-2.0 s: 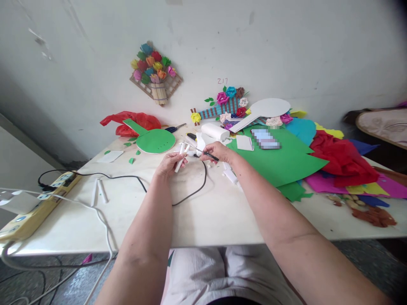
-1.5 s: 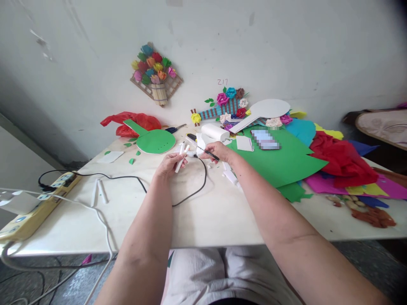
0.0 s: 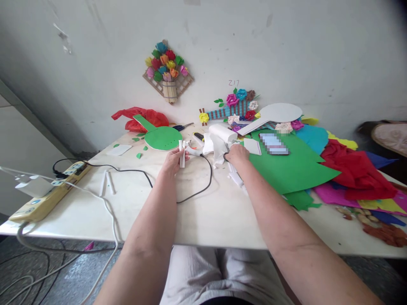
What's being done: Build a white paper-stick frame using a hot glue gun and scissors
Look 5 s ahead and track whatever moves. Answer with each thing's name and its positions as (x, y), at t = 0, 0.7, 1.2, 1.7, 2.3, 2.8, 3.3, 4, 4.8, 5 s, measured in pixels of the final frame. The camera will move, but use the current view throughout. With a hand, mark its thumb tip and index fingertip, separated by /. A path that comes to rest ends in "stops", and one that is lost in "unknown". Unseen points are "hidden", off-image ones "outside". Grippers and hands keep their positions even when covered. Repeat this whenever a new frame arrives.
pair of white paper sticks: (182, 153) (166, 149) (162, 151) (169, 155) (166, 154) (166, 160) stops
white hot glue gun: (192, 151) (192, 151) (192, 151) (192, 151) (192, 151) (191, 145) (191, 147) (188, 149) (182, 147) (182, 148)
left hand: (186, 149)/(186, 148) (168, 151)/(168, 152) (168, 156)/(163, 151) (182, 161)/(173, 153) (167, 160)/(166, 153) (194, 149)/(193, 146) (203, 154)/(203, 153) (201, 155)/(200, 149) (197, 158)/(195, 151) (198, 156)/(197, 147)
right hand: (229, 155)/(231, 152) (230, 154)/(232, 150) (229, 151)/(232, 150) (229, 152)/(232, 149) (229, 149)/(231, 142) (233, 152)/(233, 150) unknown

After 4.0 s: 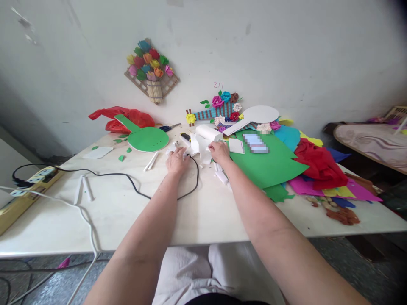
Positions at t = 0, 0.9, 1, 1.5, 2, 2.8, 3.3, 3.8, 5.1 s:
white paper sheet: (202, 149) (201, 148) (201, 148) (201, 148) (199, 147) (198, 138) (178, 149) (183, 146) (192, 147)
left hand: (187, 156)/(186, 149) (184, 158)/(182, 151) (185, 156)/(184, 148) (192, 160)/(198, 152) (191, 157)/(192, 143) (188, 146)/(189, 146) unknown
right hand: (210, 148)/(208, 148) (207, 154)/(208, 157) (213, 152)/(210, 151) (210, 156)/(208, 157) (202, 147)/(202, 149) (207, 140)/(203, 136) (190, 153)/(188, 151) unknown

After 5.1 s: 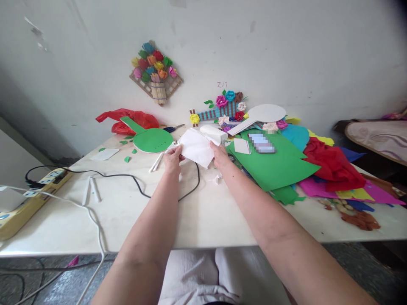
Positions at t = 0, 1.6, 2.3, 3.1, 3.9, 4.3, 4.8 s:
black-handled scissors: (223, 157) (223, 157) (223, 157) (233, 149) (214, 145) (206, 147) (208, 145)
left hand: (182, 145)/(181, 149) (187, 143)/(189, 145) (189, 148)/(188, 147) (192, 147)/(190, 147) (189, 148)/(189, 145) (194, 150)/(190, 141) (194, 153)/(193, 149)
right hand: (209, 142)/(209, 139) (214, 140)/(213, 139) (219, 140)/(222, 145) (229, 148)/(230, 148) (203, 143)/(207, 147) (200, 151)/(203, 148) (203, 149)/(205, 146)

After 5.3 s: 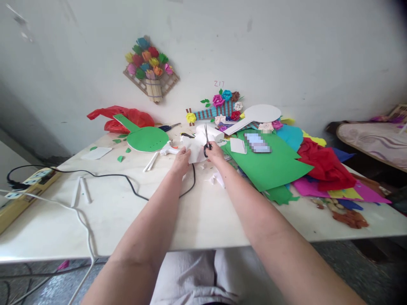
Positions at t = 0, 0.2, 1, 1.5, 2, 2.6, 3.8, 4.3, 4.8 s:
black-handled scissors: (207, 144) (208, 144) (207, 143) (207, 154) (211, 158) (215, 158) (205, 156) stops
left hand: (194, 150)/(195, 145) (193, 149)/(193, 145) (192, 149)/(190, 145) (187, 147)/(186, 147) (191, 149)/(191, 146) (187, 147)/(186, 146) (191, 144)/(191, 144) (189, 144)/(188, 143) (191, 144)/(192, 142)
right hand: (203, 147)/(206, 145) (203, 147)/(206, 145) (200, 141)/(203, 142) (202, 153)/(202, 157) (208, 157)/(207, 161) (211, 160)/(211, 164) (197, 154)/(201, 161) (197, 156)/(202, 160) (196, 152)/(200, 160)

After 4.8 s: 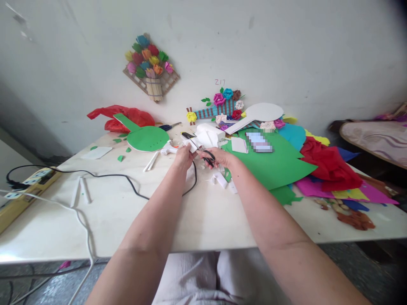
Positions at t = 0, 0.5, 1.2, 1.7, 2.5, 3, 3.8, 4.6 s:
left hand: (192, 144)/(193, 142) (189, 144)/(189, 141) (192, 144)/(192, 143) (187, 143)/(185, 144) (190, 141)/(186, 144) (185, 142)/(184, 142) (187, 140)/(186, 141) (184, 141)/(182, 142)

